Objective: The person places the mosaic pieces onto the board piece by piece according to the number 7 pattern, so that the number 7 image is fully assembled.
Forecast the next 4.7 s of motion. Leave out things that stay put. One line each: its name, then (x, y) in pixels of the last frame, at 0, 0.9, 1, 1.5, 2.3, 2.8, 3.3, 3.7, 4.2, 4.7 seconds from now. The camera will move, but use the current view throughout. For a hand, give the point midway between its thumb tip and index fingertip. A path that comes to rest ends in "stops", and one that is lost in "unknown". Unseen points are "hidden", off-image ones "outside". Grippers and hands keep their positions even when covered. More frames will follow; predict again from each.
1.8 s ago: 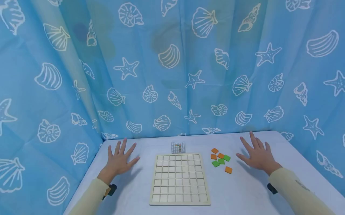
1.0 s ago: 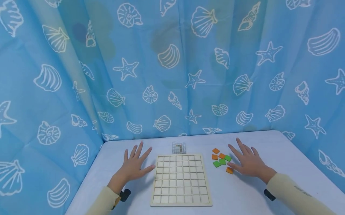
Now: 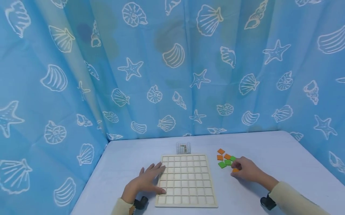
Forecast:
orange square mosaic tile: (236, 170) (227, 157) (224, 154) (203, 151) (180, 159) (177, 164) stops
right hand: (231, 168) (228, 157) (225, 154) (204, 150) (183, 156) (180, 161) (180, 161) (181, 161) (180, 161) (184, 149)

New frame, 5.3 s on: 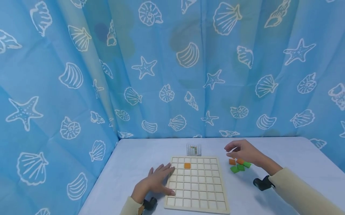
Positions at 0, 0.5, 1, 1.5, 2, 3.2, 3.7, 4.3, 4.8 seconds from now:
green square mosaic tile: (234, 170) (234, 170) (234, 170) (236, 170) (233, 158) (198, 161) (193, 165) stops
right hand: (225, 151) (231, 164) (232, 167) (233, 168) (229, 156) (199, 157) (194, 162) stops

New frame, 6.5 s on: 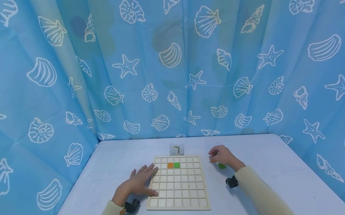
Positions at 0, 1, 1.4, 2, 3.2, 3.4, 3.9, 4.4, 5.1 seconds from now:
orange square mosaic tile: (213, 159) (213, 158) (212, 158) (199, 153) (183, 165) stops
right hand: (210, 155) (211, 157) (211, 158) (198, 152) (185, 162) (185, 162) (190, 156) (203, 151) (221, 153)

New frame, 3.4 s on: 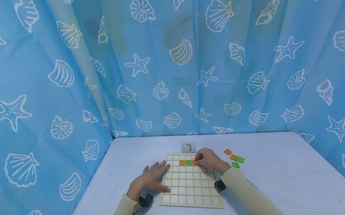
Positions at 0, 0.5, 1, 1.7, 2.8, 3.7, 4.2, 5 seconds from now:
green square mosaic tile: (240, 159) (240, 159) (240, 159) (240, 159) hidden (240, 158) (242, 160) (221, 141)
right hand: (197, 160) (202, 154) (215, 150) (235, 152) (233, 157) (235, 156) (241, 158) (219, 140)

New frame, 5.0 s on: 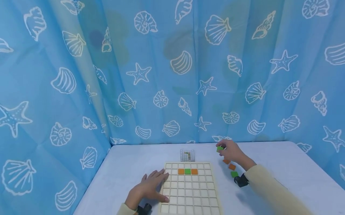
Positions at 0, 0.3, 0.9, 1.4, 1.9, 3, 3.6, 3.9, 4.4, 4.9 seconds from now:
green square mosaic tile: (220, 149) (205, 150) (195, 173) (195, 179) stops
orange square mosaic tile: (232, 167) (232, 167) (232, 167) (232, 167) (232, 167) (232, 167) (232, 166) (232, 165) (232, 159) (224, 156)
right hand: (218, 148) (205, 149) (198, 169) (197, 175) (197, 173) (224, 157) (231, 164) (232, 164) (231, 158) (224, 154)

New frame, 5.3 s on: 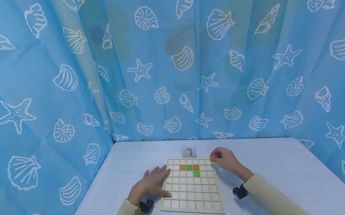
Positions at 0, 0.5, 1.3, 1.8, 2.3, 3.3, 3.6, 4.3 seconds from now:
orange square mosaic tile: (212, 158) (202, 169) (197, 180) stops
green square mosaic tile: (236, 171) (236, 171) (236, 171) (236, 171) (236, 170) (236, 169) (237, 169) (225, 168)
right hand: (213, 155) (203, 165) (198, 177) (198, 177) (203, 165) (233, 167) (234, 168) (224, 166)

